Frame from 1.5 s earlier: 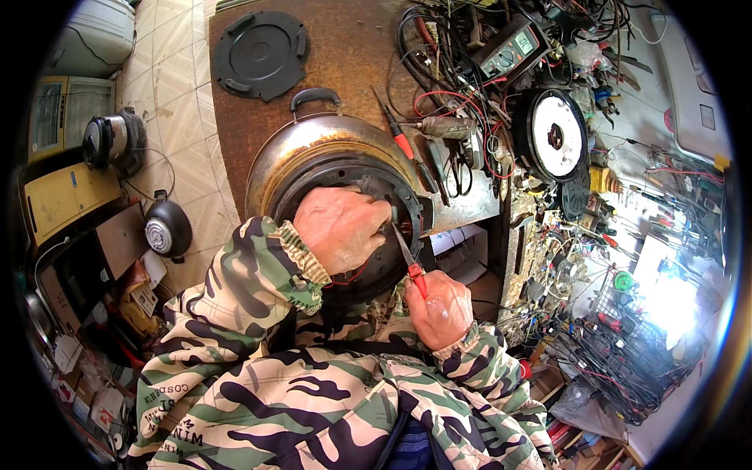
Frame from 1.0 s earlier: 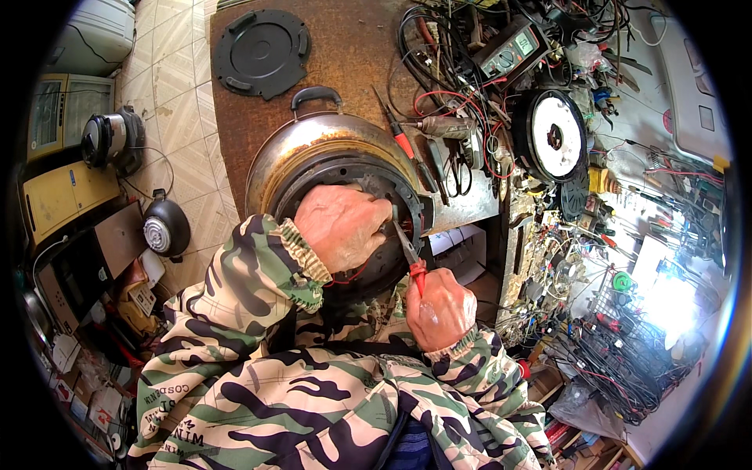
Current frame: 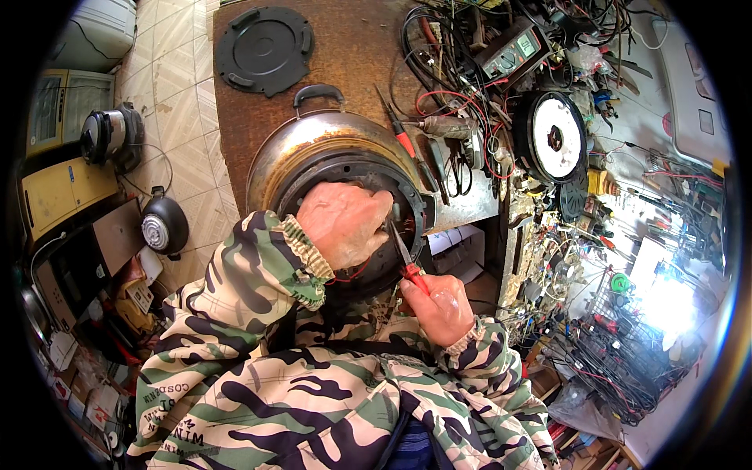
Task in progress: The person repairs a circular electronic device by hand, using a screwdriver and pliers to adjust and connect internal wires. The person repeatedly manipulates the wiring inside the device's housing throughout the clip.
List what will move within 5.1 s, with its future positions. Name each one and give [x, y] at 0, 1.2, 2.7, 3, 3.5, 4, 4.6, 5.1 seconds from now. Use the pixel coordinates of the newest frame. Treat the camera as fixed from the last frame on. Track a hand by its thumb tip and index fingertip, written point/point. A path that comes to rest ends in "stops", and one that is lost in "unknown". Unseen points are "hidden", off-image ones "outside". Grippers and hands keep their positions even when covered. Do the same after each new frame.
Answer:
red-handled needle-nose pliers: [410, 269] [416, 264] [412, 228] [409, 229] [413, 227] [418, 230] [416, 227] [424, 223]
left hand: [378, 235]/[374, 215] [379, 239]/[373, 215] [375, 241]/[373, 233] stops
right hand: [402, 285]/[409, 299] [412, 278]/[421, 288] [449, 222]/[440, 192] [451, 225]/[443, 202] [441, 214]/[436, 185] [449, 218]/[444, 193] [450, 222]/[452, 201] [448, 214]/[450, 183]

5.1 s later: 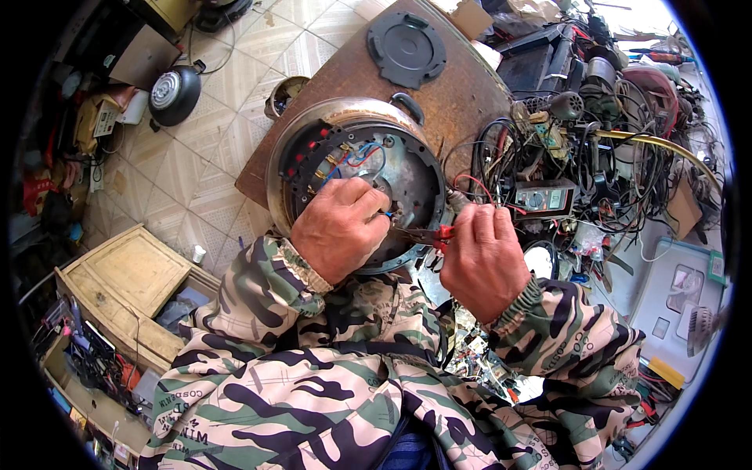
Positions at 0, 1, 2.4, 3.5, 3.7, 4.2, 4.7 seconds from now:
red-handled needle-nose pliers: [439, 237] [502, 247] [506, 265] stops
black-handled screwdriver: hidden hidden hidden [404, 226] [417, 233] [451, 281] [374, 253]
blue wire: [387, 214] [384, 218] hidden hidden [349, 194] [362, 202] [362, 202]
left hand: [379, 230]/[378, 223] [375, 233]/[377, 227] [366, 227]/[371, 218] [351, 214]/[357, 206] [356, 221]/[362, 209] [439, 297]/[468, 255] [398, 284]/[381, 275]
right hand: [453, 250]/[471, 227] [489, 255]/[499, 263] [441, 259]/[445, 260] [397, 256]/[407, 260] [419, 260]/[426, 261] [499, 308]/[507, 303] [482, 256]/[485, 257]

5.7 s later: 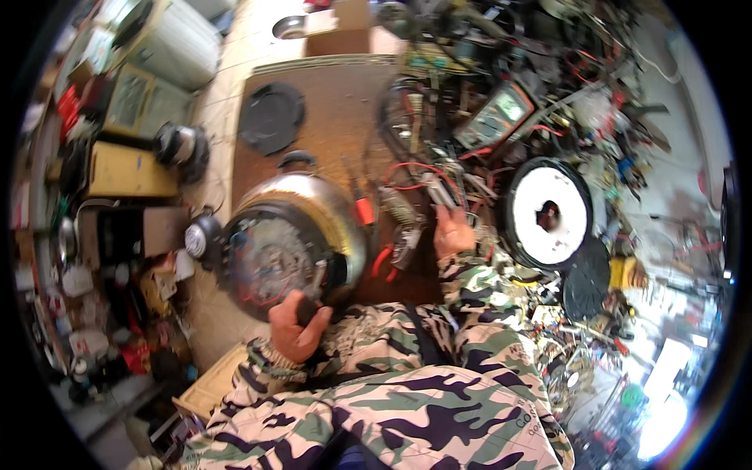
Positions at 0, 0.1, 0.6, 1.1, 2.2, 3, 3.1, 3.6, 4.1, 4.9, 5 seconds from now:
black-handled screwdriver: [310, 303] [324, 304] [349, 307] [355, 306] [350, 303] [360, 306] [365, 309] [358, 303] [354, 291] [309, 281] [307, 280]
left hand: [328, 311]/[314, 310] [335, 314]/[321, 310] [351, 319]/[336, 309] [354, 323]/[340, 310] [352, 323]/[338, 305] [359, 326]/[344, 311] [361, 326]/[345, 312] [361, 318]/[341, 306] [360, 318]/[333, 290] [309, 277]/[304, 273] [310, 278]/[305, 274]
right hand: [441, 221]/[437, 206] [442, 221]/[436, 205] [452, 217]/[453, 216] [457, 220]/[456, 212] [384, 281]/[379, 252] [394, 295]/[386, 284] [402, 294]/[394, 286] [376, 284]/[377, 279] [338, 309]/[332, 255] [332, 297]/[311, 279] [330, 296]/[309, 279]

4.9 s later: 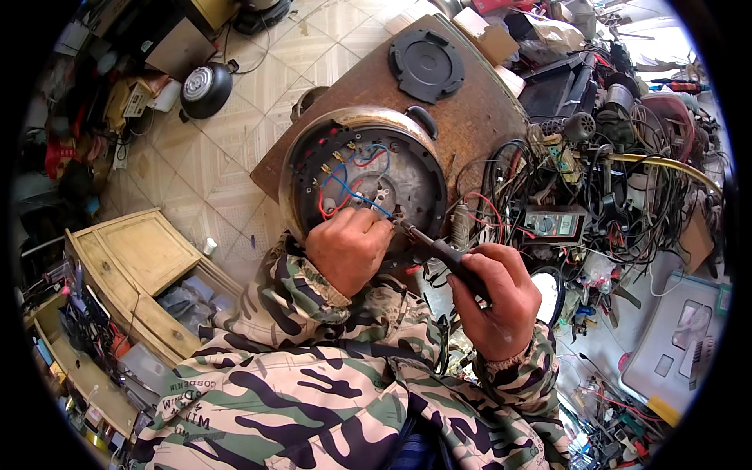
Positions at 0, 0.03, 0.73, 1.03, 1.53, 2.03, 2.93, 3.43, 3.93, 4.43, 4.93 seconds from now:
black-handled screwdriver: [448, 255] [447, 254] [425, 239] [429, 237] [440, 237] [427, 243] [413, 227] [409, 227] [415, 235] [409, 229] [411, 237]
left hand: [387, 234]/[385, 227] [386, 234]/[385, 228] [384, 236]/[385, 228] [383, 237]/[385, 229] [387, 248]/[393, 234] [382, 254]/[393, 234] [383, 257]/[390, 237] stops
right hand: [455, 281]/[468, 260] [454, 279]/[465, 258] [419, 250]/[449, 251] [420, 244]/[457, 249] [439, 241]/[469, 233] [419, 258]/[447, 243] [463, 229]/[448, 247] [451, 248]/[441, 262] [451, 258]/[440, 282] [439, 269]/[434, 287] [405, 315]/[436, 300]

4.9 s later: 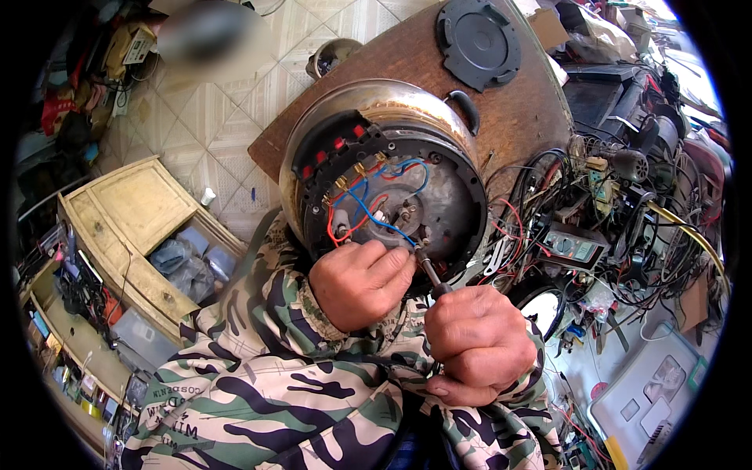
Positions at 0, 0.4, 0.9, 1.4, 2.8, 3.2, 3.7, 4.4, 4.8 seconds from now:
black-handled screwdriver: [442, 290] [446, 290] [456, 292] [450, 290] [443, 288] [455, 286] [457, 288] [447, 285] [446, 284]
blue wire: [388, 227] [390, 221] [393, 214] [393, 209] [386, 202] stops
left hand: [396, 283]/[409, 260] [398, 281]/[411, 258] [405, 254]/[409, 244] [399, 249]/[402, 238] [390, 242]/[389, 234] [404, 241]/[394, 236] stops
right hand: [421, 385]/[455, 366] [461, 359]/[486, 351] [449, 321]/[482, 322] [453, 322]/[457, 308] [447, 305]/[469, 301] [452, 304]/[482, 300] [456, 307]/[481, 297] [454, 318]/[463, 304] [461, 314]/[468, 299]

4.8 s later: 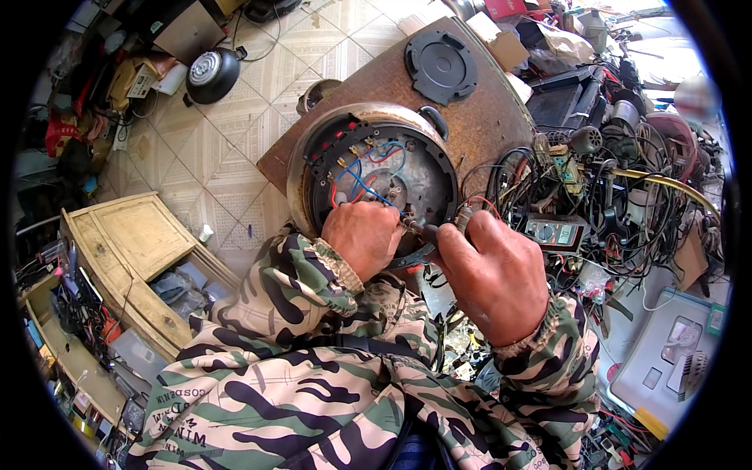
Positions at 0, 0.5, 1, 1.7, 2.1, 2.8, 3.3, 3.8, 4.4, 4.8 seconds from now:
black-handled screwdriver: [429, 233] [432, 239] [432, 231] [438, 240] [437, 239] [434, 245] [433, 244] [432, 244] [435, 248] [437, 247]
right hand: [447, 262]/[450, 241] [431, 269]/[445, 240] [437, 263]/[450, 238] [434, 263]/[461, 250] [435, 259]/[460, 243] [429, 262]/[463, 258] [429, 268]/[456, 261] [428, 260]/[463, 263] [427, 262]/[450, 257] [429, 260]/[454, 243]

